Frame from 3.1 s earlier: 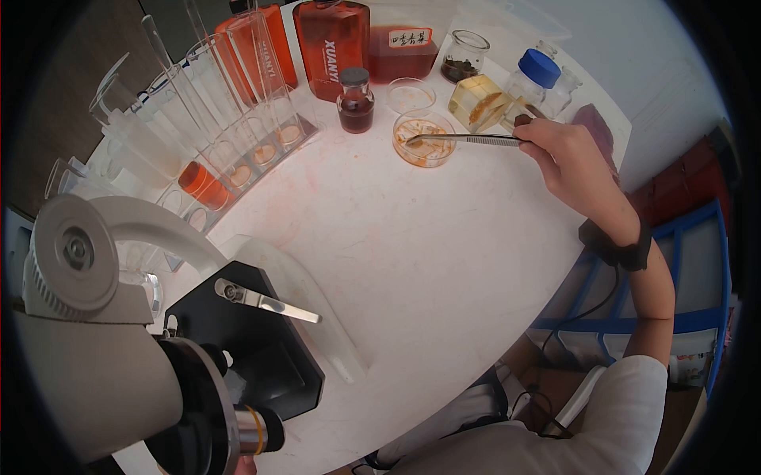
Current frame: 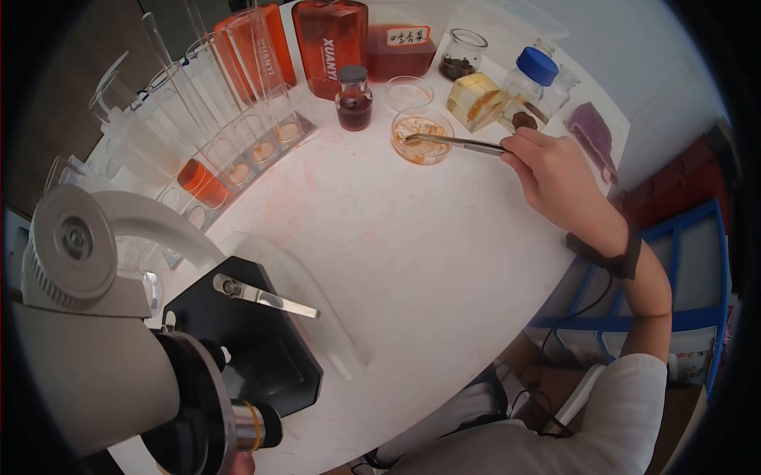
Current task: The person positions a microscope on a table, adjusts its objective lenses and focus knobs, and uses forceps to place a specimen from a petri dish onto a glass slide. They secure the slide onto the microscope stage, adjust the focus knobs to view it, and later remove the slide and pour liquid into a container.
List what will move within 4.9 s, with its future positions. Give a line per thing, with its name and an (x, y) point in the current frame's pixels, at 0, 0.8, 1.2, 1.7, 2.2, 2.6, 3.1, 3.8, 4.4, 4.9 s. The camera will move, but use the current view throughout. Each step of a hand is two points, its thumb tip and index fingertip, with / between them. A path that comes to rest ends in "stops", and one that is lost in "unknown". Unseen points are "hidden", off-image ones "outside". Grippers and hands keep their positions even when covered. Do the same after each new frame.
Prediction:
metal forceps: (464, 144) (465, 142) (495, 158) (514, 130) (517, 165) (514, 170) (514, 173) (519, 158) stops
petri dish with orange specimens: (422, 137) (422, 137) (425, 141) (455, 157) (457, 150) stops
small yellow-brown specimen slice: (413, 140) (413, 140) (413, 140) (413, 140) (413, 140) (413, 140) (457, 158) (462, 152) (462, 152) (468, 146)
left hand: (230, 428)/(201, 403) (219, 436)/(200, 418) (230, 432)/(202, 413) (244, 438)/(210, 418) (233, 432)/(202, 420) (234, 432)/(203, 419) (216, 429)/(199, 420) (237, 431)/(205, 418) (236, 433)/(205, 421) (233, 428)/(204, 411)
right hand: (511, 157)/(514, 156) (511, 159)/(513, 155) (545, 171)/(547, 168) (570, 130)/(558, 123) (568, 183)/(564, 166) (566, 193)/(559, 179) (562, 195)/(558, 180) (574, 190)/(562, 170) (562, 189)/(558, 176) (570, 194)/(560, 172)

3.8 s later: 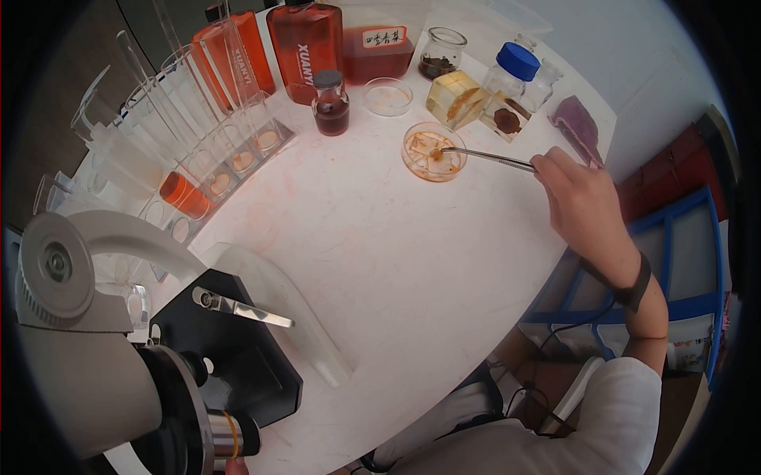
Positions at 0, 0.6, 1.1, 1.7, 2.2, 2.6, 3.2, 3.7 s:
metal forceps: (497, 158) (496, 166) (496, 161) (499, 154) (505, 155) (522, 158) (425, 318) (370, 385)
small yellow-brown specimen slice: (436, 154) (437, 155) (443, 148) (445, 141) (445, 142) (464, 135) (304, 296) hidden
left hand: (225, 442)/(194, 429) (225, 443)/(195, 433) (222, 438)/(193, 423) (228, 441)/(195, 428) (197, 438)/(194, 428) (224, 444)/(213, 436) (237, 442)/(218, 433) (255, 450)/(232, 438)
right hand: (557, 188)/(543, 168) (543, 187)/(539, 175) (553, 193)/(541, 170) (554, 184)/(543, 166) (556, 179)/(551, 167) (562, 181)/(555, 169) (544, 339)/(522, 339) (489, 423)/(444, 423)

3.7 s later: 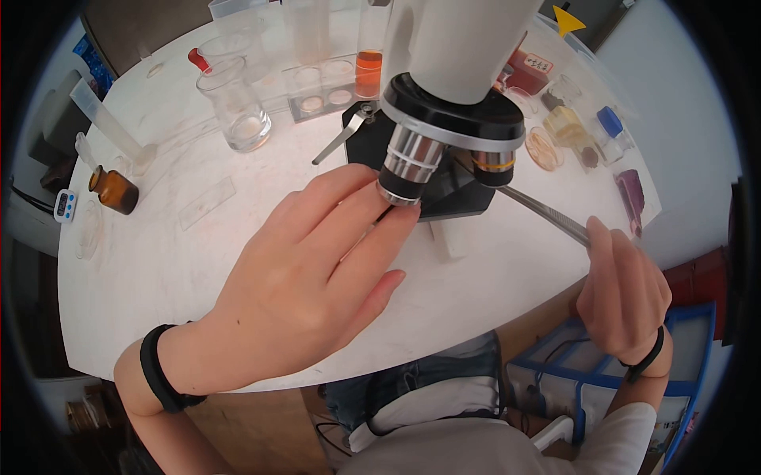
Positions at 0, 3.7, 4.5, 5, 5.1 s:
metal forceps: (543, 210) (540, 211) (599, 128) (580, 143) (593, 137)
right hand: (609, 254)/(603, 217) (583, 249)/(583, 221) (613, 152)/(612, 148) (591, 167)/(592, 166) (604, 161)/(603, 160)

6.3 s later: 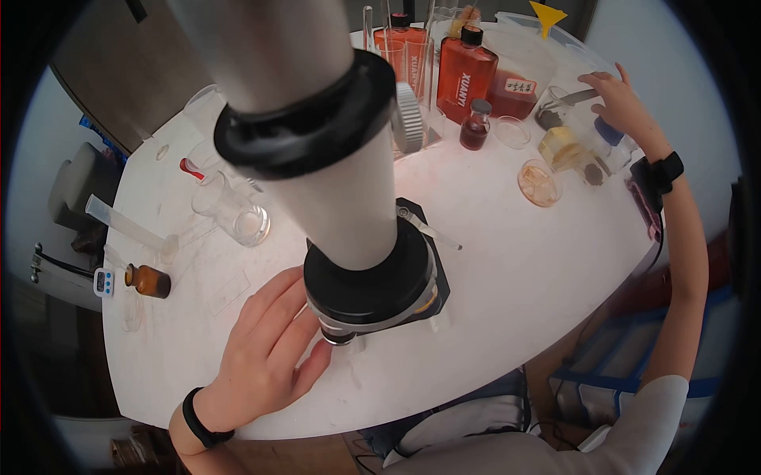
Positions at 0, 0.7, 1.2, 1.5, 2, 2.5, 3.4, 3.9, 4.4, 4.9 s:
metal forceps: (577, 97) (585, 120) (585, 120) (585, 120) hidden hidden hidden hidden hidden hidden
glass microscope slide: hidden hidden hidden hidden (408, 245) (359, 239) (412, 248) (396, 247) (399, 255) (419, 260)
metal stage clip: (430, 232) (430, 232) (445, 237) (441, 236) (440, 229) (446, 230) (456, 232) (455, 227) (459, 224) (458, 231)
left hand: (318, 342)/(321, 309) (317, 331)/(327, 290) (329, 341)/(310, 276) (335, 342)/(320, 297) (345, 350)/(320, 283) (288, 316)/(282, 292) (322, 312)/(305, 289) (335, 298)/(317, 271) (309, 317)/(297, 278) (383, 370)/(344, 292)
right hand: (601, 105)/(582, 79) (483, 250)/(483, 230) (456, 270)/(472, 241) (442, 264)/(473, 242) (445, 267)/(479, 240) unknown

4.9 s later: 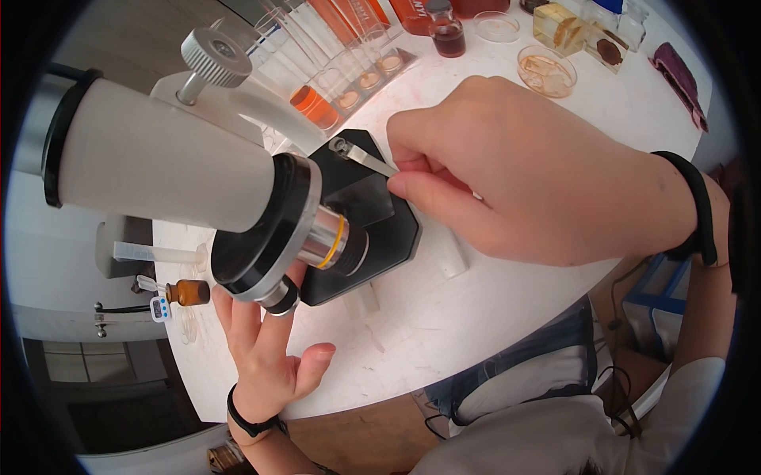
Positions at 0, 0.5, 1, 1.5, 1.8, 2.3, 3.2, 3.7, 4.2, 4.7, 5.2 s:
glass microscope slide: (360, 207) (358, 199) (352, 196) (352, 199) (352, 197) (359, 198) (355, 195) (356, 190) (356, 194) (346, 188) hidden
metal stage clip: (367, 160) (365, 160) (361, 158) (363, 160) (361, 157) (366, 156) (364, 156) (364, 151) (370, 160) (357, 168) (349, 162)
left hand: (329, 342)/(288, 262) (337, 335)/(288, 266) (281, 304)/(269, 261) (267, 292)/(263, 268) (259, 278)/(253, 263) (249, 300)/(253, 285) (289, 303)/(294, 267) (292, 308)/(284, 256) (330, 316)/(303, 262) (337, 315)/(304, 254) (345, 317)/(305, 247)
right hand: (415, 201)/(441, 186) (438, 203)/(419, 181) (464, 220)/(422, 198) (469, 229)/(417, 202) (467, 208)/(421, 196) (485, 209)/(435, 199) (477, 205)/(419, 195) (496, 197)/(431, 184) (496, 197)/(438, 193) (476, 213)/(422, 214) (468, 224)/(408, 214)

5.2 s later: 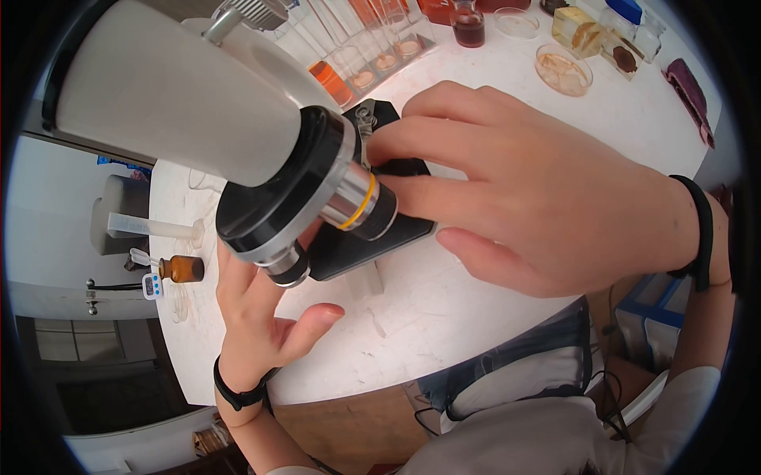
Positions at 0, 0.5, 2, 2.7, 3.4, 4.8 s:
metal stage clip: (366, 145) (366, 131) (372, 144) (366, 129) (368, 142) hidden
left hand: (349, 305)/(311, 230) (351, 301)/(314, 226) (324, 301)/(289, 243) (338, 296)/(302, 235) (295, 285)/(259, 211) (188, 144)/(185, 132)
right hand: (482, 218)/(424, 203) (456, 205)/(392, 192) (507, 204)/(428, 174) (480, 205)/(409, 172) (501, 185)/(410, 124) (315, 97)/(235, 41)

